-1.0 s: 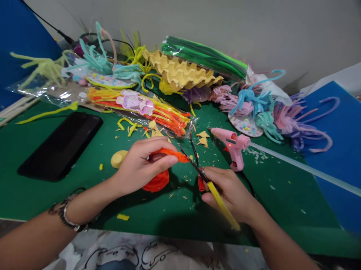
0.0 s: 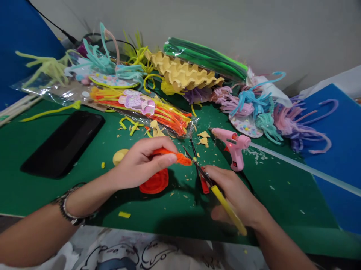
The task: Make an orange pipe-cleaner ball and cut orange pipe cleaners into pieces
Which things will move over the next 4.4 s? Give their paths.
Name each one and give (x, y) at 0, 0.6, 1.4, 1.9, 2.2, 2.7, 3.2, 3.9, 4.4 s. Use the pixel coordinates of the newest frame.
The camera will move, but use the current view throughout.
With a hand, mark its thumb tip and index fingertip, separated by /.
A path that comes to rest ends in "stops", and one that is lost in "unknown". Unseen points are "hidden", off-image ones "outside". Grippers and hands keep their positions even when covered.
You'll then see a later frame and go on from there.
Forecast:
shaped orange pipe-cleaner piece: (176, 156) (175, 163) (173, 164) stops
left hand: (179, 155)/(173, 162) (182, 165)/(173, 171) (187, 169)/(175, 173) (188, 170)/(178, 175) (183, 169)/(176, 177) (184, 171)/(177, 177) (187, 172)/(178, 176) (181, 169)/(179, 175) (186, 169)/(178, 176)
right hand: (210, 221)/(208, 191) (206, 228)/(212, 191) (203, 222)/(215, 195) (204, 234)/(209, 191) (200, 227)/(206, 186) (200, 231)/(212, 191) (205, 230)/(220, 195) (202, 224)/(209, 187) (202, 228)/(217, 193)

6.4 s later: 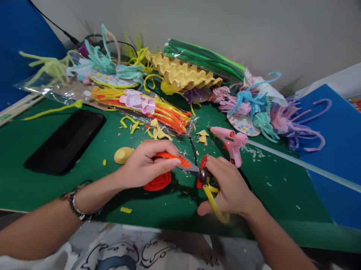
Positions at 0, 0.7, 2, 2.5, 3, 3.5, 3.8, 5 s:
left hand: (180, 160)/(177, 166) (183, 161)/(177, 166) (183, 163)/(177, 167) (182, 163)/(178, 169) (185, 168)/(178, 173) (187, 167)/(175, 172) (184, 166)/(173, 171) (180, 166)/(170, 171)
right hand: (193, 218)/(208, 182) (197, 219)/(217, 187) (193, 216)/(213, 185) (193, 217)/(205, 181) (193, 219)/(207, 184) (197, 214)/(208, 185) (192, 219)/(205, 183) (189, 225)/(202, 181)

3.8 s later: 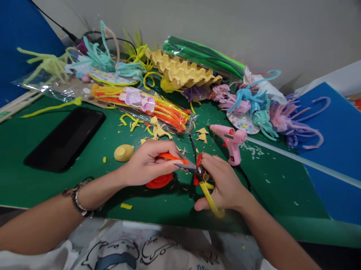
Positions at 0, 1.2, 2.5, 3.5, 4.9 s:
shaped orange pipe-cleaner piece: (172, 157) (171, 158) (171, 156) (170, 146) (162, 152)
left hand: (184, 162)/(173, 167) (180, 162)/(170, 167) (185, 161)/(174, 166) (176, 143)/(175, 149) (177, 163)/(174, 166)
right hand: (192, 214)/(204, 179) (189, 219)/(201, 178) (189, 212)/(204, 178) (193, 183)/(210, 175) (186, 198)/(206, 178)

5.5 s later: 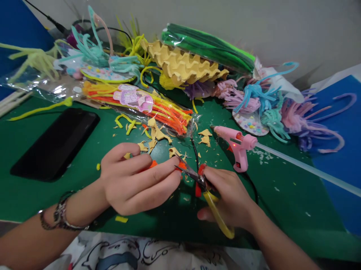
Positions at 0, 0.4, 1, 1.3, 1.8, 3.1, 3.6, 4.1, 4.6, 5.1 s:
right hand: (186, 218)/(208, 192) (187, 218)/(211, 193) (189, 217)/(214, 195) (187, 216)/(214, 194) (184, 219)/(211, 192) (186, 226)/(211, 191) (185, 220)/(216, 193) (195, 231)/(212, 193) (194, 223)/(218, 198) (193, 230)/(210, 193)

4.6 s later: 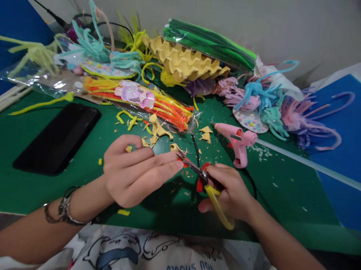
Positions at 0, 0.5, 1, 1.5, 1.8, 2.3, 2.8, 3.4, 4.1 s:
scissors with red and yellow handles: (204, 178) (202, 179) (203, 178) (205, 175) (203, 175) (203, 173) (205, 174) (205, 174) (216, 167)
shaped orange pipe-cleaner piece: (182, 160) (184, 162) (166, 154) (169, 152) (168, 158) (173, 157) (176, 159) (176, 158) (179, 152)
left hand: (166, 162)/(177, 166) (170, 164)/(175, 168) (186, 160)/(174, 156) (177, 152)/(170, 153) (177, 159)/(170, 164) (178, 161)/(171, 168) (176, 161)/(171, 166) (175, 159)/(165, 170) (174, 153)/(170, 159)
right hand: (196, 213)/(218, 191) (195, 220)/(211, 187) (197, 213)/(208, 186) (196, 207)/(207, 184) (192, 206)/(206, 183) (191, 205)/(212, 182) (194, 204)/(218, 187) (190, 202)/(214, 184) (204, 187)/(217, 177)

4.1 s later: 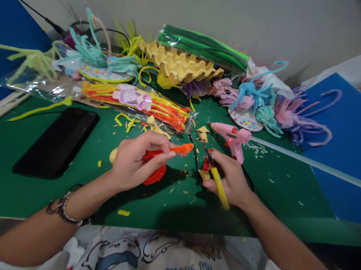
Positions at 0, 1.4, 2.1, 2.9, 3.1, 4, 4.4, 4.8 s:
scissors with red and yellow handles: (212, 164) (234, 153) (203, 160) (203, 162) (202, 162) (202, 164) (208, 162) (202, 167)
shaped orange pipe-cleaner piece: (175, 150) (195, 173) (181, 147) (179, 150) (179, 150) (181, 152) (182, 150) (184, 149)
left hand: (171, 151)/(167, 157) (193, 174)/(192, 187) (178, 153)/(168, 158) (175, 150)/(172, 152) (175, 149)/(171, 153) (177, 153)/(175, 155) (175, 151)/(172, 154) (175, 153)/(167, 161)
right hand: (200, 183)/(214, 174) (204, 168)/(206, 172) (195, 167)/(212, 170) (198, 166)/(213, 168) (198, 167)/(214, 171) (192, 176)/(214, 176) (197, 170)/(214, 175) (188, 185)/(207, 175)

